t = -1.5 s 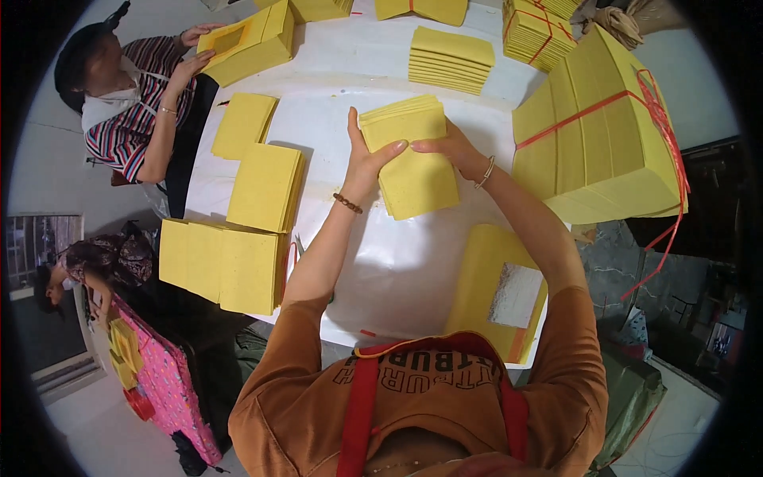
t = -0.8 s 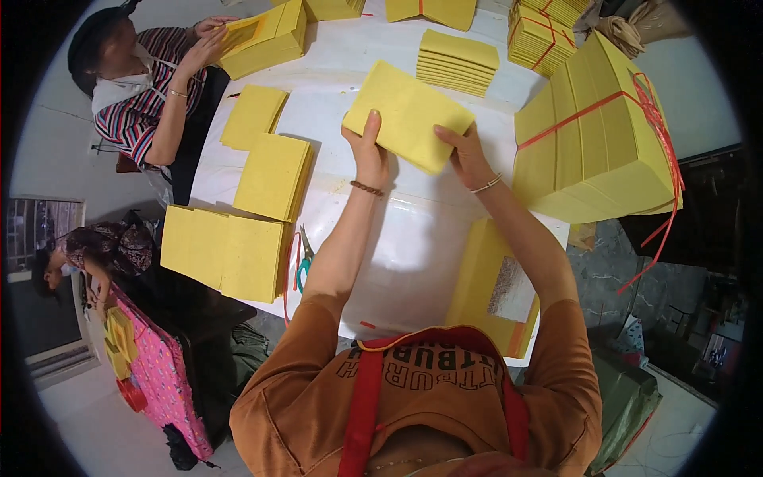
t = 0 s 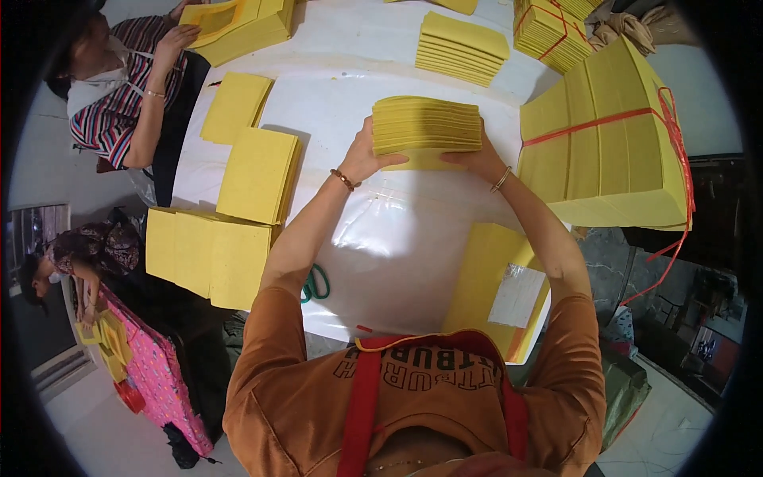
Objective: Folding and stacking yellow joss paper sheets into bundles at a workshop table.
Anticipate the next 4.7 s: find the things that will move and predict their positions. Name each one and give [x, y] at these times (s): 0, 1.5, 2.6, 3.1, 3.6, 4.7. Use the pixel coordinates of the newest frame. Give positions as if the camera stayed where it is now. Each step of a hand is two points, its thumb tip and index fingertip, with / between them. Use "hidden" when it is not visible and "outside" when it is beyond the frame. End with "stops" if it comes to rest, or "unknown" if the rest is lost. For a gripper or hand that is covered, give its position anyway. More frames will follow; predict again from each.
thick stack of folded yellow joss paper: [427, 131] [454, 62] [456, 59] [446, 72] [446, 72] hidden
left hand: [406, 160]/[387, 115] [433, 49]/[427, 58] [419, 24]/[421, 43] [389, 114]/[400, 114] [446, 286]/[450, 261] [489, 346]/[491, 337]
right hand: [442, 154]/[456, 116] [489, 56]/[478, 59] [509, 66]/[509, 73] [524, 200]/[511, 162] [548, 290]/[536, 265] [538, 316]/[519, 316]

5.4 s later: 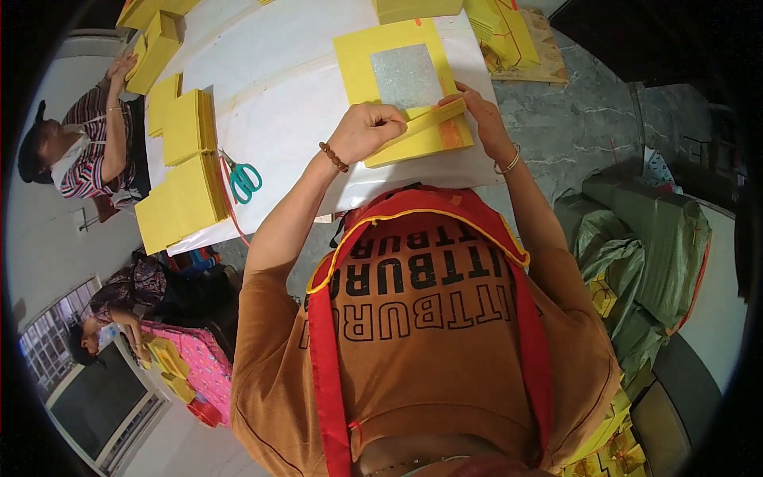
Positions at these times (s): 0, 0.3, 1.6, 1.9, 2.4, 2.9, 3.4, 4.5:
yellow joss paper sheets with silver foil: [398, 81] [399, 82] [404, 98] [404, 98] [402, 98] [400, 97] [401, 98] [300, 107]
left hand: [401, 127]/[399, 131] [401, 122]/[399, 127] [368, 106]/[369, 115] [367, 103]/[364, 110] [366, 103]/[354, 98] [433, 148]/[430, 97] [426, 142]/[424, 98] [323, 125]/[314, 104]
right hand: [468, 94]/[444, 101] [457, 112]/[446, 101] [440, 108]/[445, 77] [439, 107]/[442, 78] [439, 103]/[444, 81] [439, 105]/[445, 83] [435, 157]/[437, 119] [466, 119]/[460, 103]

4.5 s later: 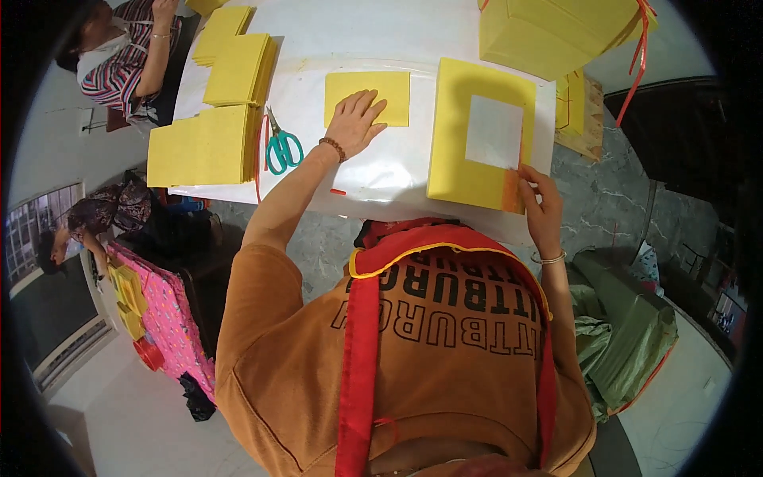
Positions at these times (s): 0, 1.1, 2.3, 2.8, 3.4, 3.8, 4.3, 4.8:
yellow joss paper sheets with silver foil: [483, 135] [483, 128] [479, 160] [482, 144] [487, 142] [481, 143] [482, 144] [361, 94]
left hand: [384, 126]/[383, 102] [472, 180]/[468, 179] [441, 183]/[452, 169] [452, 139]/[451, 138] [478, 163]/[496, 134] [483, 196]/[498, 159] [489, 180]/[508, 152] [361, 110]/[379, 86]
right hand: [523, 184]/[523, 168] [543, 155]/[512, 151] [506, 206]/[504, 195] [509, 168]/[521, 143] [509, 161]/[519, 142] [509, 180]/[527, 157] [531, 189]/[526, 169] [528, 179]/[525, 164]

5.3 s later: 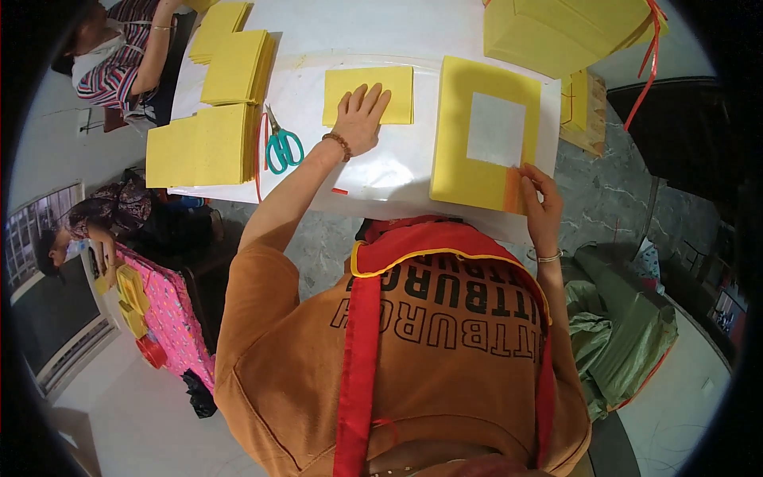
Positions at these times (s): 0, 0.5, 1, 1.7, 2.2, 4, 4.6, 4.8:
left hand: [375, 125]/[388, 94] [391, 119]/[387, 92] [479, 199]/[491, 182] [476, 201]/[499, 193] [480, 205]/[498, 186] [446, 137]/[437, 142] [463, 132]/[463, 113] [495, 165]/[510, 137]
right hand: [526, 181]/[526, 168] [523, 172]/[523, 160] [535, 167]/[518, 162] [545, 167]/[518, 163] [545, 164]/[519, 161] [515, 172]/[526, 148] stops

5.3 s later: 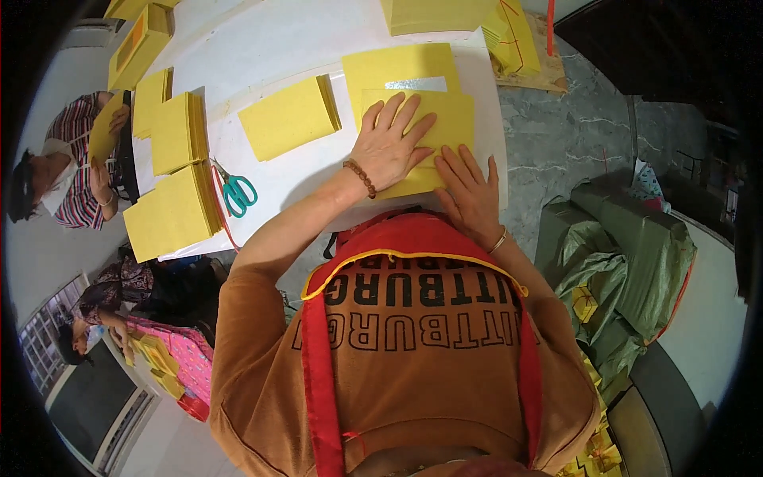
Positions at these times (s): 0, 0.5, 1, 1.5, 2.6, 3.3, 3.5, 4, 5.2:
yellow joss paper sheets with silver foil: [417, 126] [415, 124] [291, 119] stops
yellow joss paper sheets with silver foil: hidden hidden [413, 114] [413, 114] [407, 106] [414, 125] [419, 157] [418, 132] [411, 133]
left hand: [428, 153]/[431, 117] [409, 144]/[430, 113] [303, 136]/[312, 108] [302, 143]/[315, 108] [419, 159]/[417, 157] [356, 155]/[391, 141] [364, 187]/[390, 177] [379, 134]/[377, 139] [423, 194]/[435, 152]
right hand: [441, 189]/[439, 161] [506, 144]/[499, 120] [480, 145]/[472, 135] [470, 150]/[466, 141] [483, 138]/[460, 140] [464, 157]/[463, 141] [458, 186]/[451, 172] [454, 146]/[460, 117] [447, 144]/[458, 117]

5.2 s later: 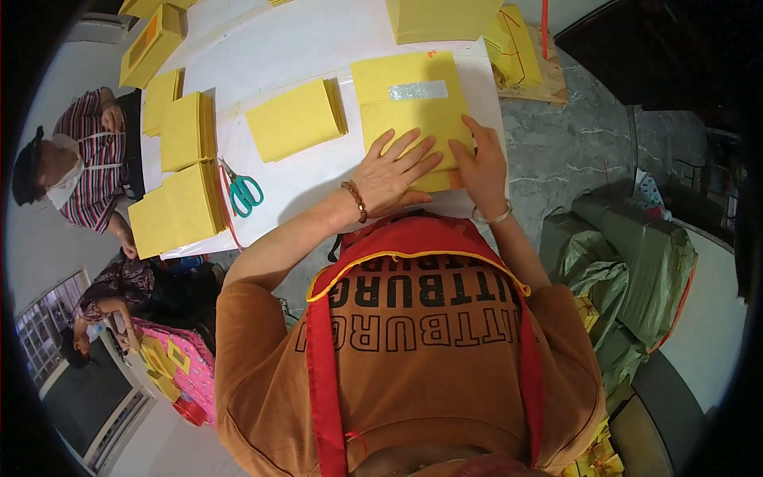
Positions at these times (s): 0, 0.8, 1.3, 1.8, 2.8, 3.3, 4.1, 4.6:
yellow joss paper sheets with silver foil: [416, 136] [410, 126] [299, 118] stops
yellow joss paper sheets with silver foil: hidden hidden [416, 121] [416, 121] [413, 111] [415, 110] [428, 138] [419, 133]
left hand: [427, 197]/[439, 155] [399, 148]/[417, 116] [307, 138]/[312, 112] [311, 147]/[312, 109] [421, 167]/[420, 166] [418, 165]/[419, 157] [383, 155]/[375, 156] [384, 140]/[386, 138]
right hand: [451, 148]/[461, 122] [523, 143]/[506, 120] [498, 141]/[481, 130] [468, 146]/[463, 139] [468, 141]/[457, 139] [462, 158]/[458, 142] [455, 167]/[452, 155] [452, 147]/[458, 122]

